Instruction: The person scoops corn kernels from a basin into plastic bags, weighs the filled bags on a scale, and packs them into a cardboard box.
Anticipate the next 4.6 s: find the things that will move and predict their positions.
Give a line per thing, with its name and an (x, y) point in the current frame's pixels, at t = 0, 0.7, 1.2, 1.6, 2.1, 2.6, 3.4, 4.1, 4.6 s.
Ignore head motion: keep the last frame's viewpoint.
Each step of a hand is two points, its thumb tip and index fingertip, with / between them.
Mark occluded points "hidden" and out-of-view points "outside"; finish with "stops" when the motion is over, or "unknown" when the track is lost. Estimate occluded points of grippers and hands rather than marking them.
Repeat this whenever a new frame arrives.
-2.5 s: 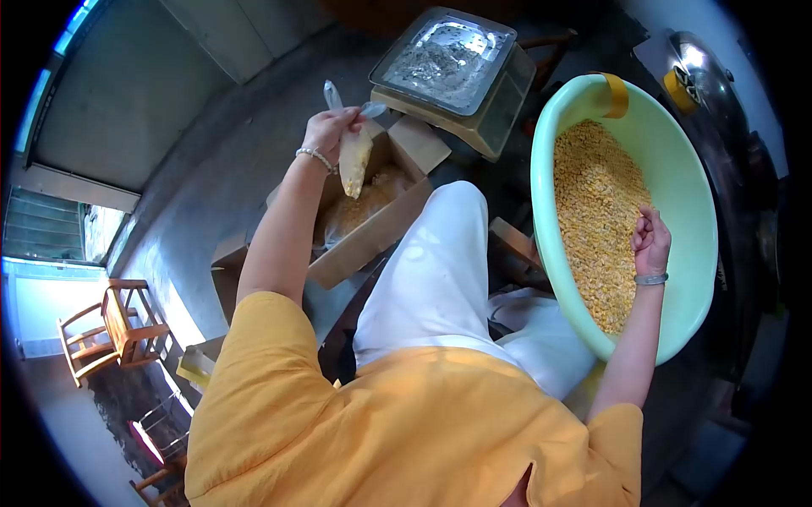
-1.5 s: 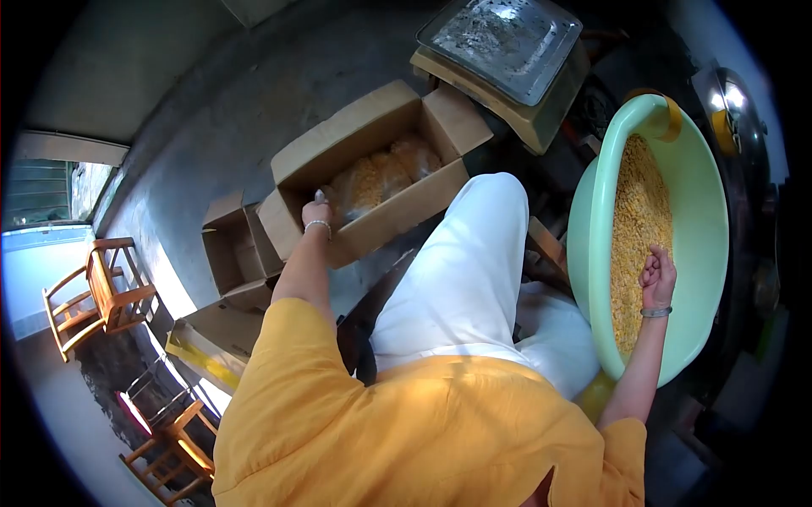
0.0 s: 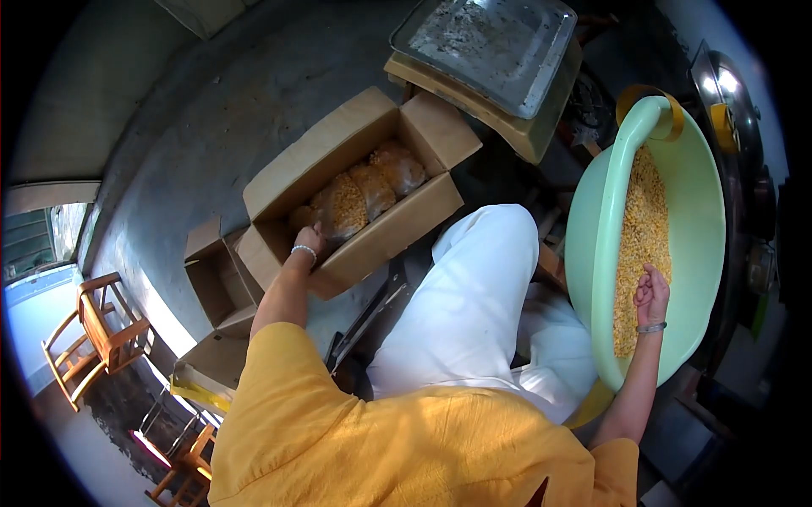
left hand: (327, 229)/(319, 233) (316, 247)/(316, 244) (325, 249)/(325, 249) (334, 236)/(339, 234) (362, 213)/(362, 206) (382, 192)/(383, 186) (419, 183)/(408, 192) (388, 238)/(374, 223) (372, 233)/(372, 231)
right hand: (655, 270)/(647, 266) (645, 274)/(637, 271) (640, 268)/(634, 265) (634, 267)/(627, 262) (641, 264)/(635, 258) (637, 262)/(631, 258) (636, 259)/(630, 253) (617, 265)/(613, 260) (619, 267)/(616, 261)

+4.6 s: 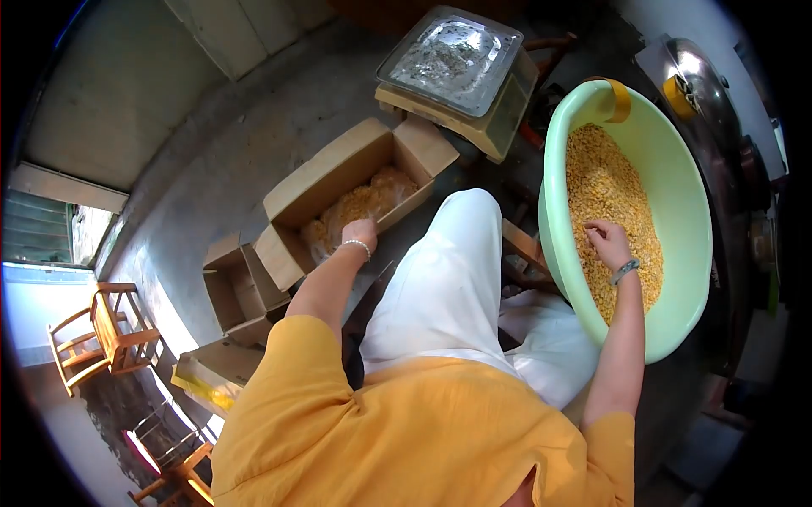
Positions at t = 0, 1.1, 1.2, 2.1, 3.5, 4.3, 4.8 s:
long cardboard box: (355, 205) (364, 227) (360, 226) (364, 230) (454, 320) stops
yellow plastic bag: hidden hidden hidden hidden (630, 419) (622, 429) (633, 462)
left hand: (369, 230)/(370, 230) (398, 254)/(395, 256) (400, 249)/(395, 254) (336, 217)/(330, 213) (580, 309)/(594, 310) (611, 319)/(606, 313) (609, 319)/(605, 311)
right hand: (588, 231)/(585, 229) (595, 223)/(592, 222) (597, 223)/(594, 223) (598, 228)/(596, 228) (579, 421)/(581, 415) (578, 384)/(575, 382) (612, 428)/(612, 423)

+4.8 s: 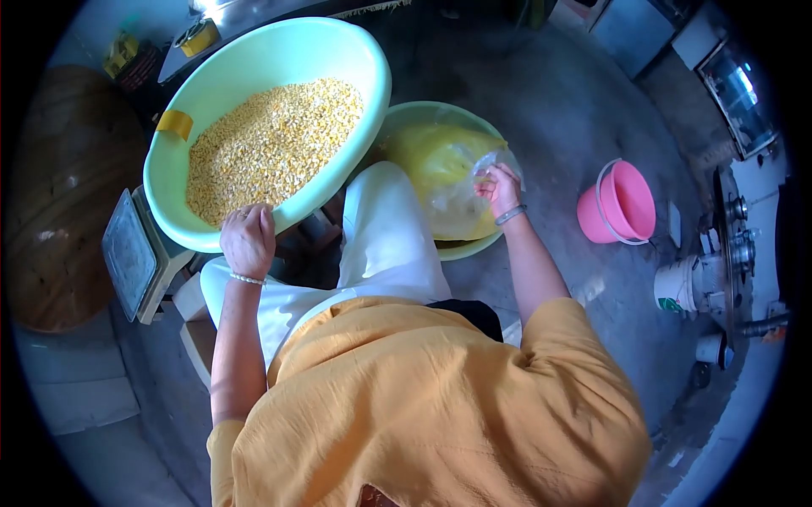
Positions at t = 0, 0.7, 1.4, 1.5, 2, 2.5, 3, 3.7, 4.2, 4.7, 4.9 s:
clear plastic bag: (477, 184) (350, 142) (299, 197) (298, 197) (271, 203) (243, 190) (173, 148) (237, 189) (226, 197) (248, 178) (247, 171)
left hand: (265, 210)/(265, 210) (350, 210)/(301, 150) (238, 246)/(239, 236) (227, 245)/(226, 237) (253, 234)/(249, 234) (237, 226)/(186, 185) (185, 226)/(186, 209) (189, 233)/(186, 217) (193, 211)/(188, 202) (192, 215)/(169, 204) (219, 191)/(179, 160)
right hand: (492, 165)/(486, 165) (375, 96)/(367, 100) (373, 139)/(362, 132) (373, 141)/(364, 137) (291, 196)/(260, 171) (290, 144)/(282, 143) (250, 113)/(218, 105) (288, 129)/(275, 124) (253, 184)/(240, 169) (256, 121)/(252, 122) (232, 136)/(229, 137)

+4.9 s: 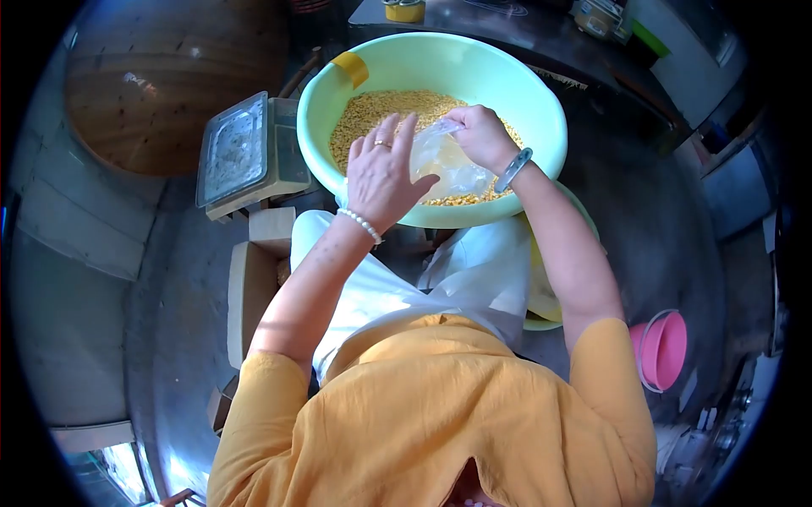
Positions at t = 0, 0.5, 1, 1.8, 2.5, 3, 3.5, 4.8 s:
clear plastic bag: (441, 162) (410, 161) (400, 147) (393, 151) (396, 143) (397, 148) (399, 150) (391, 148)
left hand: (419, 164)/(408, 114) (380, 144)/(380, 144) (377, 117)/(371, 111) (378, 170)/(387, 141) (352, 136)/(340, 115) (362, 152)/(346, 126) (346, 152)/(345, 149) (346, 149)/(346, 152)
right hand: (449, 126)/(441, 124) (421, 130)/(417, 120) (429, 163)/(424, 165) (416, 146)/(398, 136) (458, 78)/(450, 78) (450, 159)/(458, 159) (455, 155)/(461, 155) (398, 145)/(394, 146)

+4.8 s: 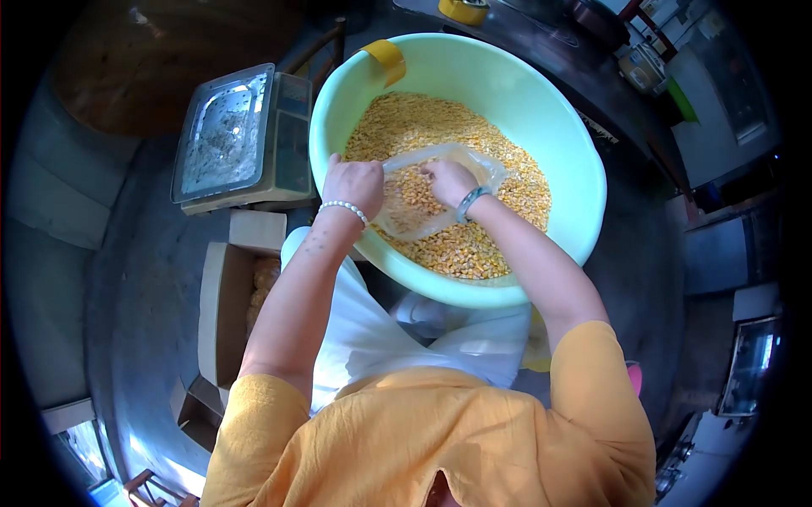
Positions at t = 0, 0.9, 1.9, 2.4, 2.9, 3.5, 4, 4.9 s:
right hand: (430, 180)/(423, 177) (479, 196)/(487, 190) (501, 179)/(505, 184) (395, 179)/(403, 180) (411, 173)/(405, 172) (498, 186)/(505, 180) (477, 194)/(484, 197) (513, 168)/(512, 176)

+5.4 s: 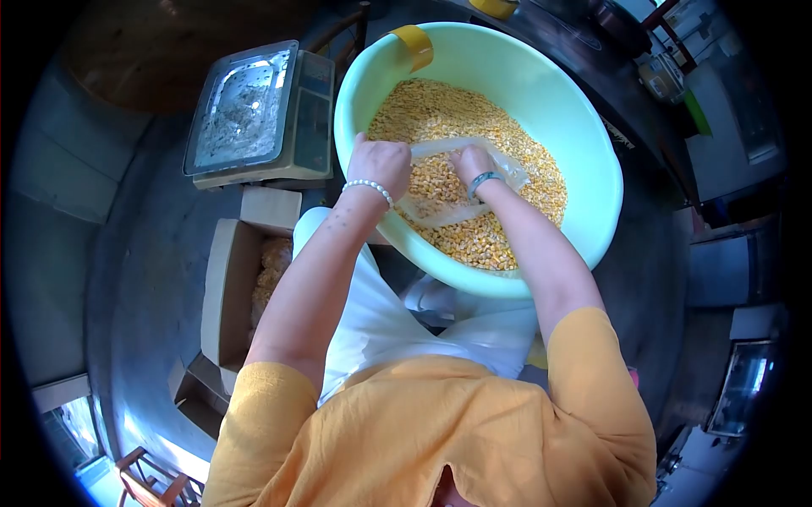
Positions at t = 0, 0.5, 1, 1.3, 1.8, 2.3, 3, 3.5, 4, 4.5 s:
clear plastic bag: (447, 181) (450, 178) (460, 176) (461, 176) (460, 177) (461, 178) (468, 175) (459, 175) (464, 172) (459, 176)
left hand: (395, 162)/(397, 167) (396, 165)/(397, 167) (410, 168)/(397, 163) (412, 169)/(397, 163) (406, 169)/(397, 158) (399, 170)/(396, 158) (393, 163)/(399, 158) (392, 160)/(399, 151) (406, 162)/(417, 132) (413, 169)/(394, 172)
right hand: (451, 153)/(458, 161) (470, 154)/(457, 131) (531, 150)/(524, 145) (494, 188)/(495, 182) (492, 191)/(494, 195) (505, 187)/(507, 191) (411, 158)/(413, 157) (422, 147)/(411, 143) (531, 123)/(523, 114) (483, 185)/(488, 181)

